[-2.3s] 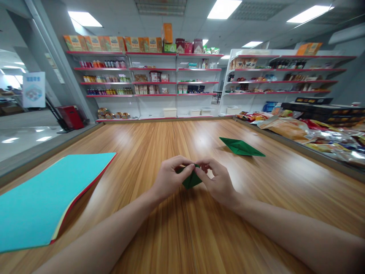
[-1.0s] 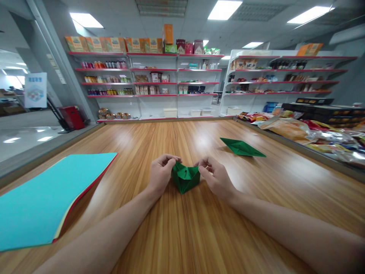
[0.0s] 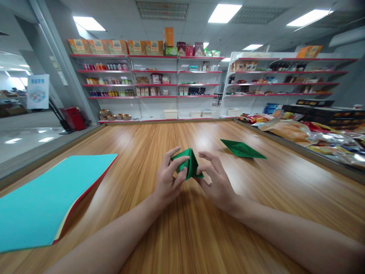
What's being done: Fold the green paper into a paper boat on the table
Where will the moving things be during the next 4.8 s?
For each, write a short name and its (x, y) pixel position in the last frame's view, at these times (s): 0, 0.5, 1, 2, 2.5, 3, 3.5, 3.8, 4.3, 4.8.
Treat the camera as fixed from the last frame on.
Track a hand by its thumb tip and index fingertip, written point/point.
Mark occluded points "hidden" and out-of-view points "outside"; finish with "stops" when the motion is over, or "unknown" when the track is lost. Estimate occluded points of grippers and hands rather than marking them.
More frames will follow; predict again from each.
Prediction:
green folded paper boat: (188, 164) (196, 175) (198, 176) (195, 188) (198, 195) (196, 199) (197, 189) (191, 188) (184, 170) (190, 177)
left hand: (184, 167)/(189, 159) (189, 173)/(197, 168) (191, 168)/(199, 166) (194, 171)/(189, 181) (198, 175)/(191, 184) (201, 178)/(190, 186) (196, 170)/(188, 181) (192, 164)/(189, 174) (164, 145)/(166, 152) (175, 149)/(177, 157)
right hand: (199, 175)/(198, 174) (192, 183)/(200, 175) (194, 174)/(196, 168) (197, 175)/(201, 187) (201, 175)/(211, 187) (201, 180)/(213, 189) (206, 172)/(214, 185) (206, 175)/(213, 186) (209, 171)/(207, 178) (188, 190)/(186, 166)

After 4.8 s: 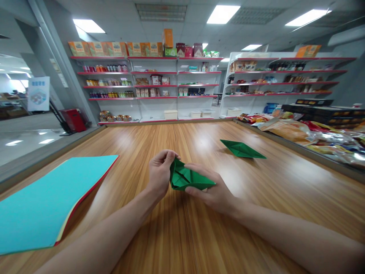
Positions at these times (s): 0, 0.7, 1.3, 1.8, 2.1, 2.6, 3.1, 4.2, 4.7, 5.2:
green folded paper boat: (190, 178) (192, 165) (187, 166) (188, 174) (187, 171) (192, 178) (200, 163) (192, 188) (182, 212) (186, 203)
left hand: (174, 151)/(176, 158) (186, 161)/(186, 158) (186, 160)/(184, 158) (192, 167)/(192, 164) (189, 163)/(192, 164) (198, 171)/(194, 176) (197, 170)/(200, 174) (192, 165)/(192, 181) (190, 159)/(186, 181) (180, 155)/(178, 178)
right hand: (188, 191)/(186, 167) (198, 171)/(198, 172) (193, 174)/(189, 166) (191, 179)/(196, 178) (188, 183)/(195, 191) (192, 176)/(195, 184) (201, 167)/(201, 178) (194, 181)/(207, 195) (185, 199)/(201, 230) (188, 190)/(197, 218)

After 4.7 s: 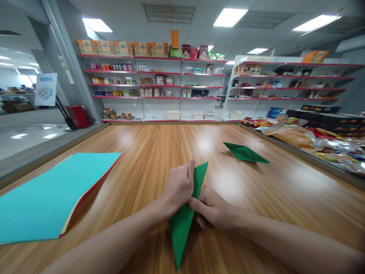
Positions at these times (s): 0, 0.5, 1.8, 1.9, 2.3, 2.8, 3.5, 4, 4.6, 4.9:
green folded paper boat: (185, 212) (189, 203) (198, 179) (197, 180) (195, 183) (187, 205) (181, 199) (182, 194) (188, 207) (188, 209)
left hand: (195, 160)/(190, 181) (185, 155)/(182, 178) (188, 158)/(183, 180) (189, 160)/(184, 182) (188, 157)/(183, 178) (194, 157)/(186, 180) (201, 163)/(186, 182) (199, 163)/(181, 177) (193, 158)/(188, 177) (189, 156)/(185, 178)
right hand: (189, 198)/(204, 230) (192, 190)/(200, 219) (198, 178)/(203, 206) (198, 177)/(203, 205) (196, 182)/(205, 208) (190, 199)/(203, 221) (201, 178)/(201, 198) (205, 173)/(208, 201) (191, 200)/(196, 211) (190, 199)/(202, 219)

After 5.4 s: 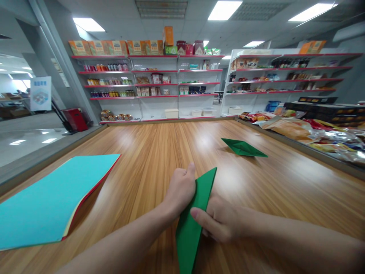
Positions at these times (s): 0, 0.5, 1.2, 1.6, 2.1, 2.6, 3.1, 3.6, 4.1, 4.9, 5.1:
green folded paper boat: (192, 215) (191, 213) (189, 211) (190, 197) (194, 190) (196, 186) (196, 177) (196, 173) (194, 175) (186, 171) (189, 177)
left hand: (199, 163)/(190, 185) (190, 155)/(185, 178) (188, 155)/(185, 176) (186, 157)/(183, 178) (191, 160)/(185, 180) (188, 161)/(185, 181) (185, 159)/(182, 180) (186, 159)/(185, 180) (185, 161)/(184, 182) (190, 166)/(187, 180) (199, 183)/(191, 190)
right hand: (194, 215)/(211, 242) (193, 211)/(207, 233) (191, 209)/(197, 223) (188, 195)/(198, 220) (195, 187)/(201, 219) (193, 185)/(199, 210) (189, 191)/(194, 221) (186, 206)/(195, 229) (187, 218)/(194, 237) (191, 207)/(208, 218) (196, 177)/(196, 176)

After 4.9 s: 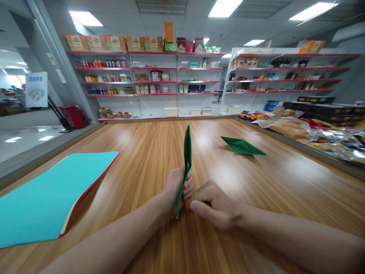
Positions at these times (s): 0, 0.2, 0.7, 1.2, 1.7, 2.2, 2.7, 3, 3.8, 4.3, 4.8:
green folded paper boat: (186, 169) (189, 174) (192, 178) (193, 188) (195, 195) (195, 200) (191, 203) (188, 198) (192, 181) (193, 174) (191, 176)
left hand: (190, 164)/(187, 178) (199, 181)/(191, 188) (191, 159)/(199, 174) (199, 173)/(191, 188) (202, 179)/(190, 191) (197, 179)/(193, 189) (195, 185)/(192, 195) (193, 169)/(189, 186) (197, 168)/(196, 184) (195, 166)/(191, 181) (195, 168)/(192, 181)
right hand: (191, 205)/(208, 215) (196, 174)/(196, 173) (197, 171)/(199, 177) (197, 169)/(205, 180) (200, 163)/(198, 166) (197, 168)/(205, 177) (200, 168)/(212, 179) (198, 167)/(205, 184) (198, 176)/(204, 190) (192, 183)/(206, 198) (193, 185)/(205, 201)

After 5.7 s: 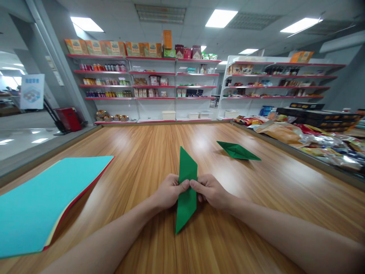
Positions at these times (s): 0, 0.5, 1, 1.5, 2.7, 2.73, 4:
green folded paper boat: (187, 190) (187, 191) (186, 195) (185, 192) (185, 189) (184, 187) (181, 208)
left hand: (194, 182)/(196, 198) (192, 175)/(197, 196) (195, 180)/(192, 197) (192, 176)/(190, 196) (190, 174)/(183, 193) (189, 173)/(182, 192) (195, 196)/(182, 203)
right hand: (190, 181)/(197, 197) (192, 174)/(195, 183) (196, 165)/(197, 185) (190, 175)/(200, 199) (189, 185)/(196, 204) (188, 186)/(196, 205) (191, 176)/(194, 178)

